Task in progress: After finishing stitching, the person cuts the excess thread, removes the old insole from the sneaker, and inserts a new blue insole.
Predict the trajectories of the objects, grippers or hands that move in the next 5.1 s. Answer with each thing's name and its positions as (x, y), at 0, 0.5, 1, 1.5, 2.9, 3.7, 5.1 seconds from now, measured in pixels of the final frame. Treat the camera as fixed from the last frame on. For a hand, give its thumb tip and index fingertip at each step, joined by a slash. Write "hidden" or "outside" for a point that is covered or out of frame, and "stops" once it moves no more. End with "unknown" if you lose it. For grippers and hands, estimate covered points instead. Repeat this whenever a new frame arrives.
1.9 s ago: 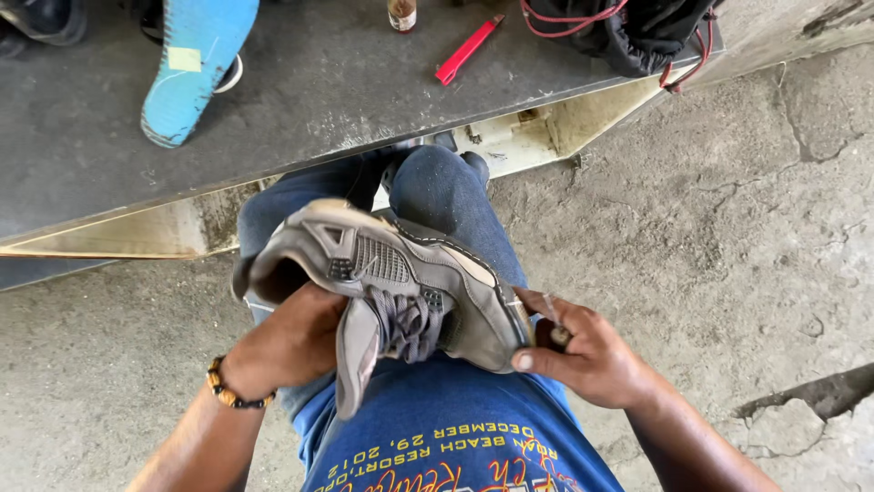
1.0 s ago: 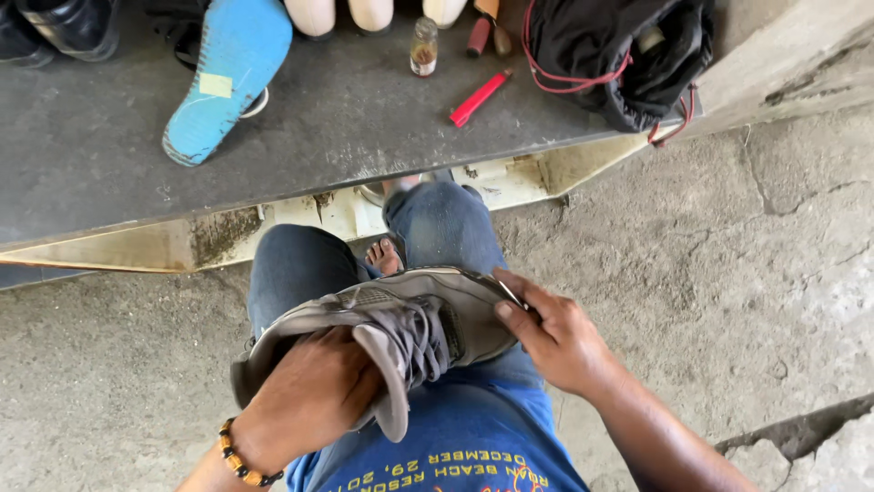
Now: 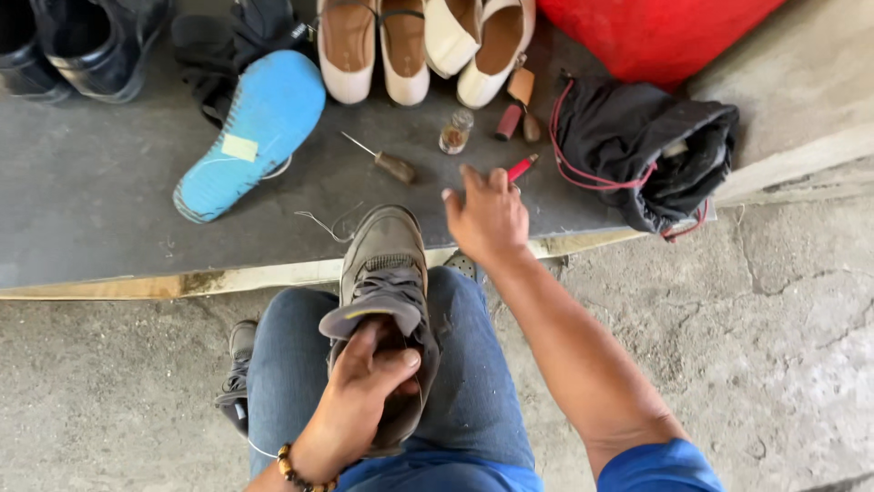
grey sneaker: (382, 312) (382, 329) (382, 348) (382, 348) (387, 313) (391, 303) (389, 310)
red utility knife: (516, 171) (520, 188) (520, 342) (516, 353) hidden hidden hidden
left hand: (414, 362)/(414, 330) outside/(437, 454) (389, 462)/(372, 376) (393, 469)/(376, 402) (365, 337)/(363, 325) (359, 333)/(361, 321) (345, 437)/(311, 386)
right hand: (449, 199)/(466, 174) (527, 226)/(526, 199) (538, 371)/(510, 340) (541, 385)/(529, 372) (395, 369)/(400, 352) (373, 354)/(391, 353) (374, 372)/(377, 351)

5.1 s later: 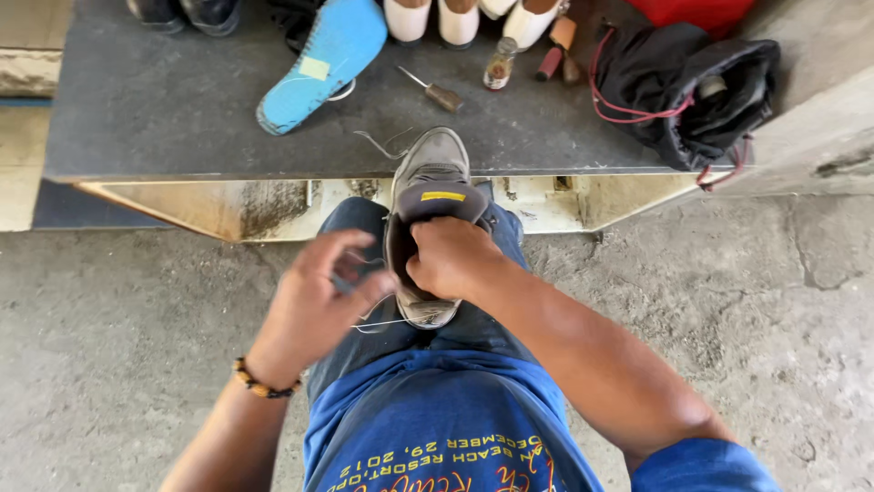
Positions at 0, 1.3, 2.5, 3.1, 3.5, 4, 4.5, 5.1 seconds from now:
grey sneaker: (434, 212) (429, 295) (432, 297) (432, 290) (432, 290) (420, 283) (416, 275) (414, 275)
red utility knife: hidden (549, 247) (539, 281) (556, 278) (560, 192) (545, 131) stops
left hand: (394, 287)/(368, 249) (494, 245)/(474, 221) (539, 236)/(533, 242) (533, 214)/(536, 222) (452, 166)/(454, 168) (399, 212)/(400, 199) (348, 239)/(366, 247) (341, 221)/(346, 220)
right hand: (419, 260)/(421, 252) (543, 266)/(535, 249) (537, 312)/(543, 275) (558, 305)/(558, 270) (556, 220)/(563, 205) (545, 113)/(561, 102) (492, 273)/(506, 233) (519, 236)/(510, 260)

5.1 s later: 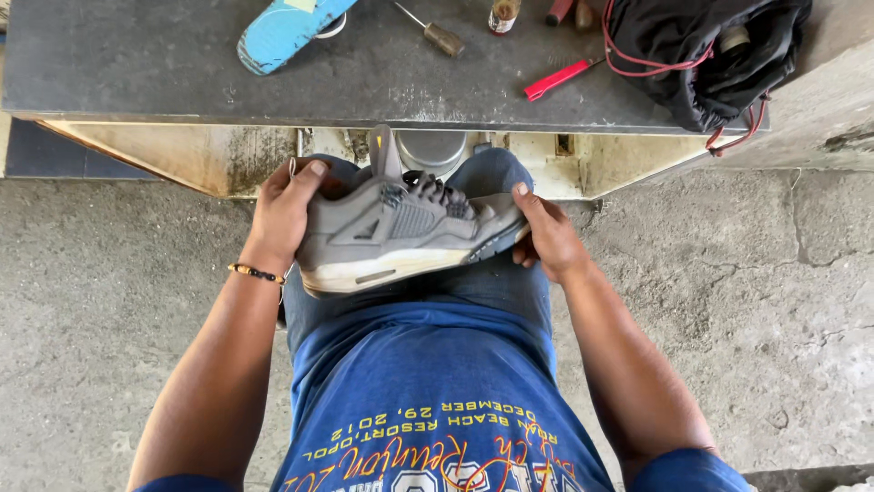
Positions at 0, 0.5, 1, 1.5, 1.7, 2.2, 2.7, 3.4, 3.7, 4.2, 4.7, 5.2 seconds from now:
grey sneaker: (407, 230) (403, 217) (397, 207) (406, 198) (406, 198) (406, 195) (408, 186) (422, 235) (419, 233) (420, 236) (421, 231) (410, 226)
blue insole with dark top: (294, 25) (294, 25) (294, 25) (294, 25) (294, 25) (294, 25) (294, 25) (294, 25) (294, 25) outside (327, 2) outside
left hand: (331, 170)/(338, 171) (320, 159)/(328, 172) (327, 146)/(326, 162) (337, 179)/(330, 136) (319, 148)/(327, 171) (330, 159)/(331, 164) (316, 155)/(327, 168) (367, 180)/(372, 160) (349, 184)/(360, 175) (328, 55)/(321, 36) (316, 52)/outside (323, 58)/(317, 44)
right hand: (519, 194)/(508, 221) (527, 187)/(513, 226) (530, 194)/(517, 228) (532, 173)/(516, 227) (530, 173)/(519, 225) (529, 173)/(520, 226) (526, 176)/(517, 226) (512, 225)/(515, 212) (514, 229)/(516, 217) (514, 228)/(512, 221) (516, 227)/(513, 219) (509, 178)/(521, 135)

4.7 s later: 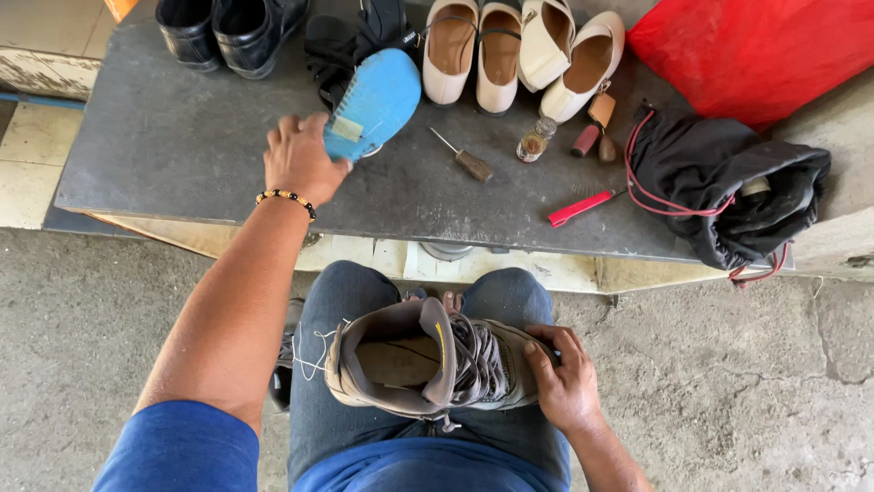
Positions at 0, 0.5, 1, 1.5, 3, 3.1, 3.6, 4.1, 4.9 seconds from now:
grey sneaker: (437, 358) (429, 383) (429, 383) (429, 383) (427, 359) (425, 370) (434, 366) (437, 375) (431, 376)
blue insole with dark top: (366, 112) (399, 109) (418, 441) (346, 485) (385, 407) (389, 397) (398, 353) stops
left hand: (352, 169)/(327, 121) (359, 193)/(355, 183) (347, 350)/(348, 321) (340, 342)/(353, 293) (423, 458)/(416, 450) (381, 444)/(378, 430) (409, 441)/(401, 429) (402, 423)/(395, 434) (391, 418)/(369, 431)
right hand: (534, 353)/(531, 340) (531, 320)/(544, 272) (524, 332)/(521, 250) (444, 367)/(455, 315) (436, 384)/(437, 390) (443, 389)/(438, 393) (436, 397)/(439, 390) (436, 398)/(436, 380) (435, 402)/(437, 389)

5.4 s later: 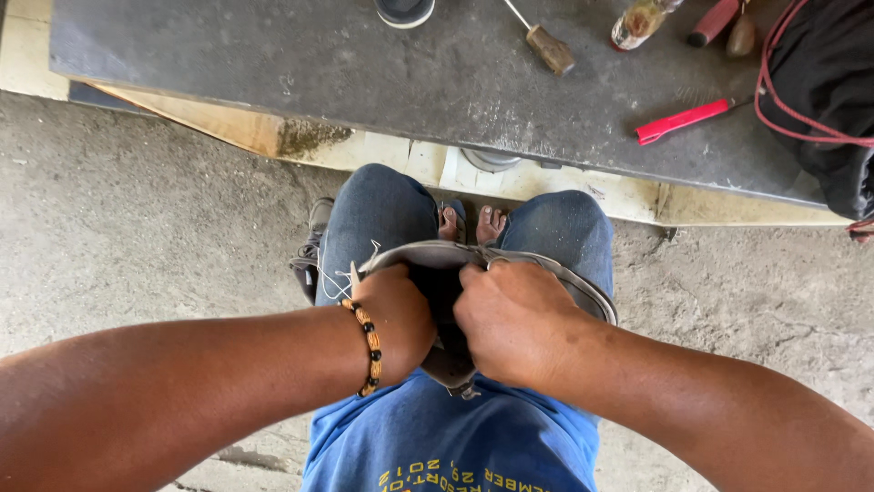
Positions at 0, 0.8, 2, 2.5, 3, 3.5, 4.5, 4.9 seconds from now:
grey sneaker: (464, 298) (453, 304) (493, 302) (499, 296) (515, 312) (495, 317) (491, 328) (484, 331)
blue insole with dark top: (437, 294) (450, 309) (461, 324) (470, 295) hidden hidden hidden hidden
left hand: (435, 343)/(406, 348) (433, 328)/(416, 340) (467, 353)/(459, 339) (455, 324)/(453, 327) (508, 323)/(519, 273) (474, 353)/(452, 352) (517, 376)/(517, 369) (530, 376)/(531, 372)
right hand: (483, 329)/(486, 324) (461, 350)/(451, 306) (512, 349)/(476, 292) (509, 339)/(479, 293) (499, 371)/(461, 350) (496, 381)/(455, 369) (555, 291)/(554, 271) (563, 310)/(565, 294)

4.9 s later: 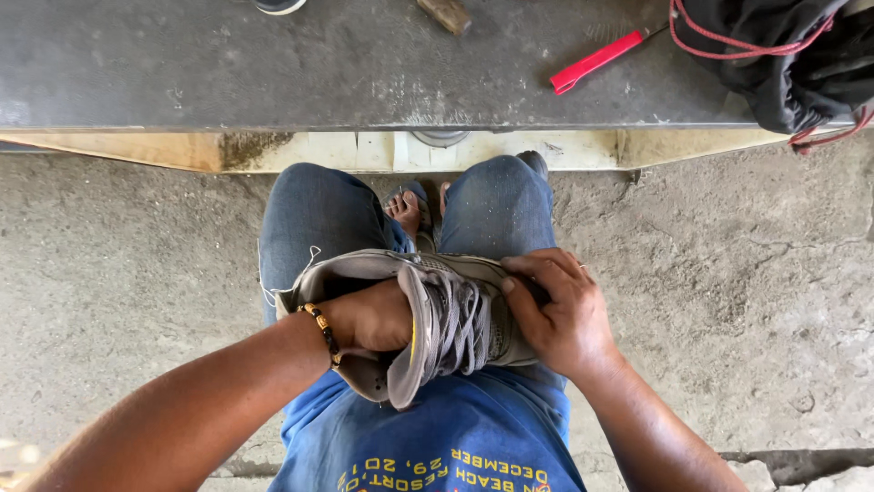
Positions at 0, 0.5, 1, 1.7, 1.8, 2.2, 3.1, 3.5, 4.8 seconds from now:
grey sneaker: (430, 321) (479, 282) (460, 277) (461, 268) (455, 267) (455, 266) (449, 267) (450, 255) (449, 258)
left hand: (481, 358)/(486, 353) (489, 330)/(519, 302) (436, 303)/(443, 266) (452, 302)/(464, 259) (453, 293)/(463, 252) (443, 290)/(444, 269) (436, 271)/(431, 252) (445, 241)/(443, 244) (442, 250)/(436, 256)
right hand: (507, 286)/(506, 270) (585, 278)/(588, 245) (537, 257)/(537, 237) (523, 256)/(529, 235) (523, 254)/(526, 231) (524, 255)/(526, 230) (513, 270)/(520, 241) (504, 263)/(514, 235) (496, 269)/(511, 232)

